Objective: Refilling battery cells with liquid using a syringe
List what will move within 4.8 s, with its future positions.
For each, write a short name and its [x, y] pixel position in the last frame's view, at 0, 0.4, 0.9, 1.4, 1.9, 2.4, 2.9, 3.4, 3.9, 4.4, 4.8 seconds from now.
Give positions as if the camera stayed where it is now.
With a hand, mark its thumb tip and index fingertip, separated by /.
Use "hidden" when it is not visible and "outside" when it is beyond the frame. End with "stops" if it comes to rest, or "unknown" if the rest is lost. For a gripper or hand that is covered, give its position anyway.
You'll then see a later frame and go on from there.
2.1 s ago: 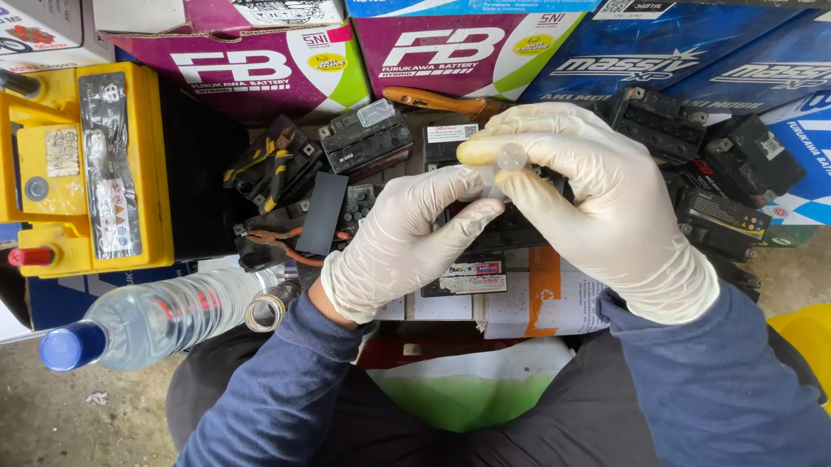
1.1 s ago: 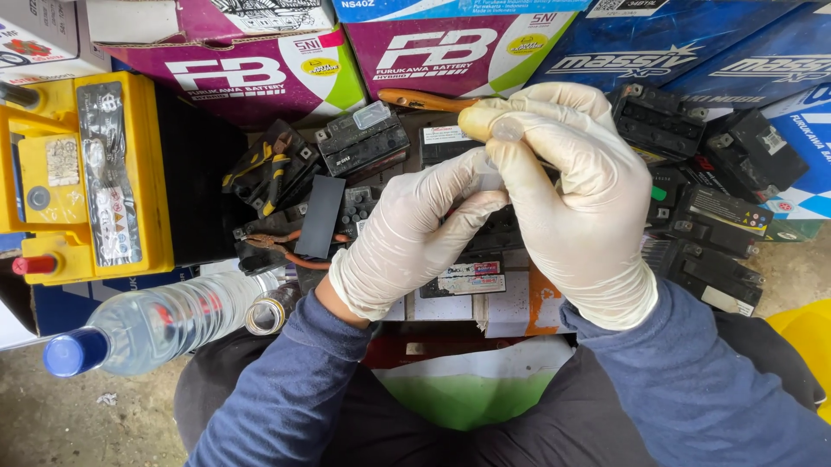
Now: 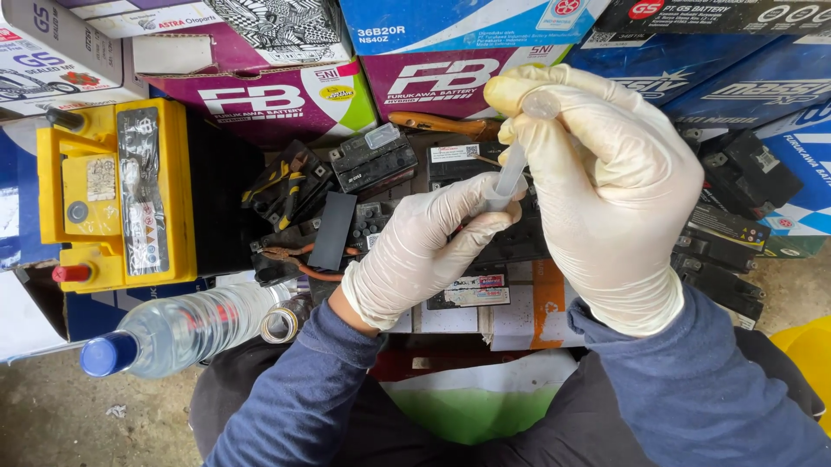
clear plastic syringe with green needle hub: [501, 189] [516, 193] [508, 192] [596, 161] [388, 339] [390, 351] [372, 356] [312, 374] [320, 367] [325, 353] [332, 352]
left hand: [503, 222]/[519, 191] [507, 229]/[521, 188] [506, 225]/[522, 207] [444, 332]/[461, 335] [314, 352]/[369, 312] [304, 343]/[356, 347] [303, 344]/[350, 340] [286, 342]/[344, 337] [294, 335]/[340, 341] [290, 337]/[323, 346] [290, 339]/[347, 329]
right hand: [535, 101]/[522, 98] [558, 89]/[542, 95] [524, 185]/[509, 185] [643, 142]/[653, 100] [433, 338]/[420, 313] [418, 327]/[400, 316] [417, 348]/[387, 332] [308, 456]/[313, 356] [316, 420]/[324, 345] [350, 367]/[343, 332] [351, 374]/[345, 346]

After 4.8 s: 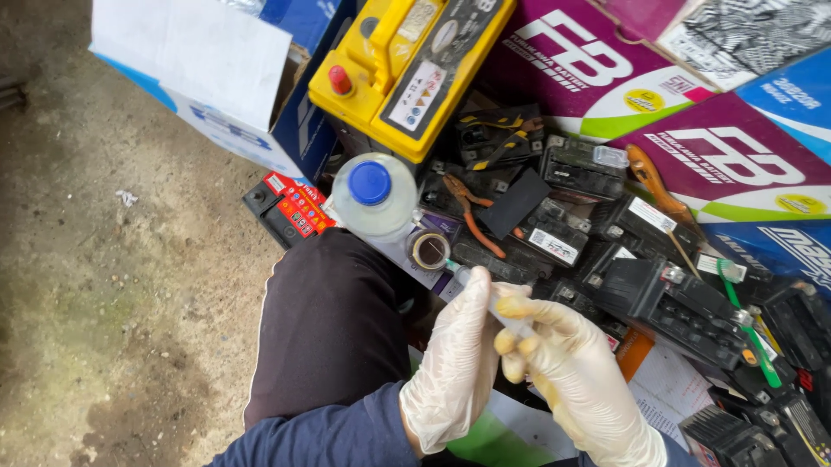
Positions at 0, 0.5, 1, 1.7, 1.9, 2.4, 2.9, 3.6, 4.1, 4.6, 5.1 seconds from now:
clear plastic syringe with green needle hub: [501, 309] [767, 353] outside outside outside [807, 312] [817, 309] [794, 298] [799, 290] [805, 285] [823, 290]
left hand: [473, 272]/[521, 297] [661, 398]/[678, 392] [802, 274]/[827, 275] [758, 283]/[773, 276] [778, 303]/[802, 285] [765, 326]/[795, 306] [760, 322]/[787, 304] [766, 316]/[770, 305] [772, 315]/[803, 294] [774, 312]/[808, 282] [791, 319]/[798, 305]
right hand: [527, 343]/[505, 310] [818, 392]/[764, 318] outside [808, 303]/outside [819, 300]/outside [794, 299]/[821, 303] outside [826, 295]/[812, 274] outside/[825, 254] outside outside

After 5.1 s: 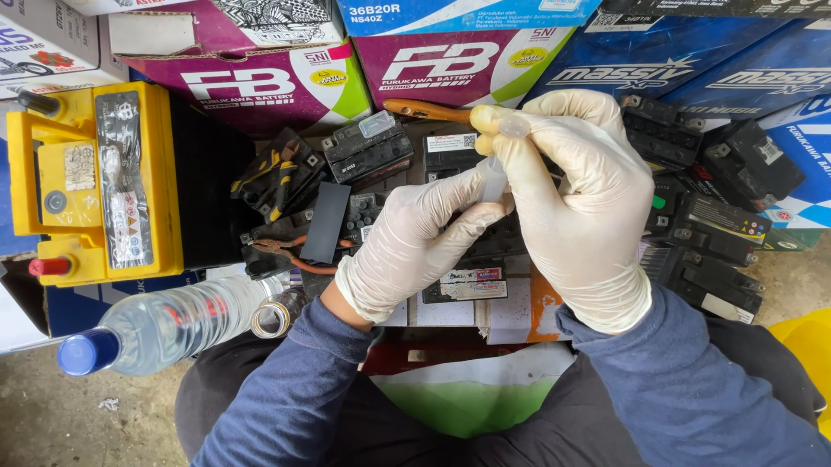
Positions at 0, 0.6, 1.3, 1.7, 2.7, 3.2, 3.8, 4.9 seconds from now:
clear plastic syringe with green needle hub: [495, 175] [501, 177] [505, 180] [513, 178] [506, 180] [548, 178] [492, 371] [318, 445]
left hand: [496, 214]/[513, 188] [498, 219]/[514, 166] [501, 223]/[515, 183] [502, 223]/[514, 181] [498, 221]/[514, 186] [472, 236]/[477, 166] [450, 413]/[479, 356] [305, 411]/[339, 384]
right hand: [512, 120]/[490, 109] [520, 115]/[496, 102] [551, 82]/[521, 74] [566, 66]/[533, 57] [526, 90]/[513, 67] [540, 185]/[517, 146] [522, 406]/[531, 378] outside/[323, 422]

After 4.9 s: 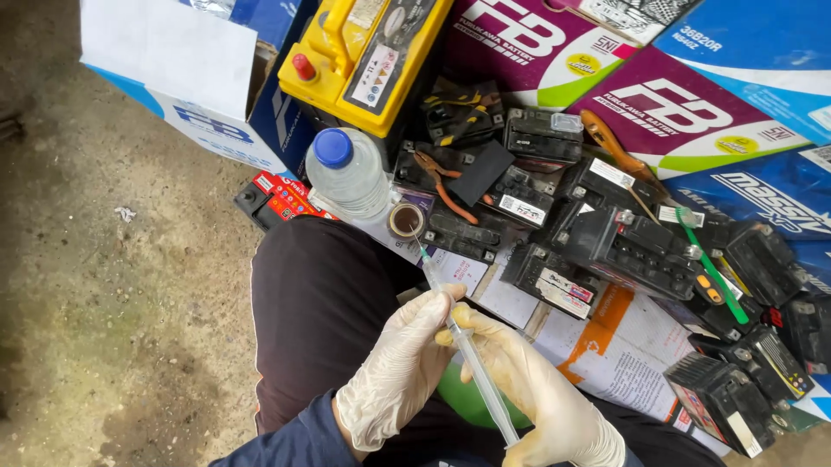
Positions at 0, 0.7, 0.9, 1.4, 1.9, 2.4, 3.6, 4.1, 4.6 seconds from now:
clear plastic syringe with green needle hub: [456, 327] [445, 297] [440, 288] [445, 279] [500, 284] outside [783, 249] [770, 240] [783, 239]
left hand: [442, 298]/[472, 294] [428, 263]/[460, 266] [427, 260]/[454, 262] [432, 258]/[454, 261] [483, 260]/[524, 273] [723, 358]/[719, 332] [768, 270]/[801, 247] [755, 261]/[765, 250] [761, 264]/[775, 246]
right hand: [512, 462]/[457, 314] [480, 368]/[441, 276] [470, 351]/[439, 272] [452, 311]/[441, 270] [483, 310]/[520, 262] outside [762, 242]/[787, 217] [792, 237]/[776, 216] [811, 234]/[786, 213]

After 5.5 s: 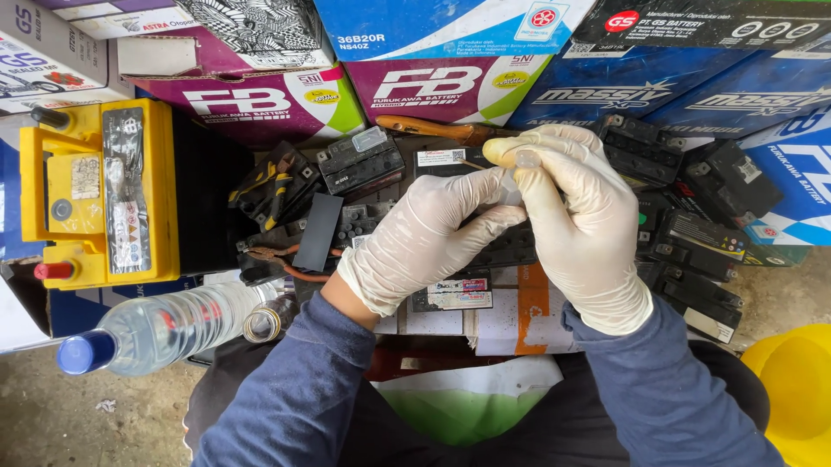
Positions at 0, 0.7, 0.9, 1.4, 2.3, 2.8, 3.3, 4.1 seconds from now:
left hand: [518, 216]/[529, 191] [520, 212]/[533, 185] [519, 213]/[532, 182] [521, 213]/[537, 179] [519, 209]/[538, 183] [524, 204]/[537, 192] [511, 184]/[526, 202] [525, 192]/[546, 176]
right hand: [523, 158]/[503, 150] [526, 150]/[507, 141] [527, 147]/[510, 138] [536, 137]/[514, 129] [534, 133]/[519, 124] [526, 143]/[510, 131] [526, 145]/[508, 134] [540, 143]/[512, 139]

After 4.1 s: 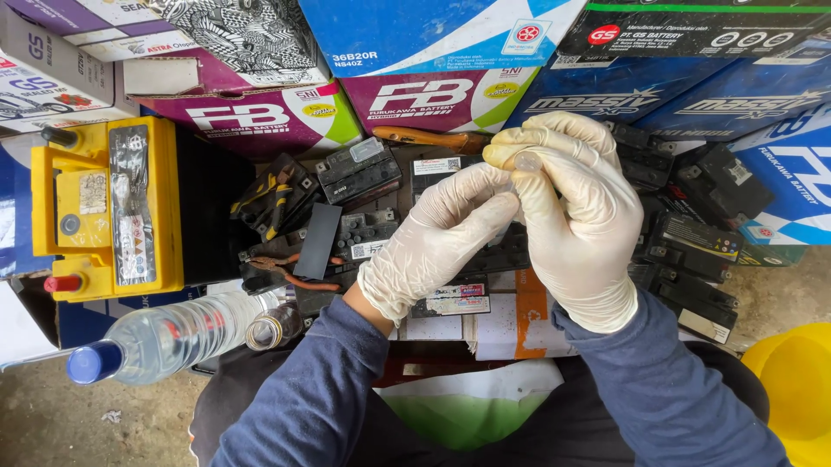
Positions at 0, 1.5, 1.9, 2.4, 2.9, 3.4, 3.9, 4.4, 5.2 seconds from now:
clear plastic syringe with green needle hub: [509, 192] [517, 187] [515, 185] [494, 185] [517, 445] outside [297, 442] [286, 427] [286, 416]
left hand: [514, 201]/[534, 184] [512, 199]/[540, 193] [513, 197]/[541, 190] [498, 213]/[533, 197] [517, 448]/[534, 429] [371, 456]/[365, 446] [268, 405]/[317, 357] [268, 388]/[300, 359] [265, 379]/[300, 352]
right hand: [524, 155]/[498, 150] [547, 106]/[522, 92] [545, 115]/[524, 97] [626, 275]/[636, 200] outside/[504, 325] outside/[343, 412] outside/[297, 419] outside/[279, 411] outside/[275, 399]

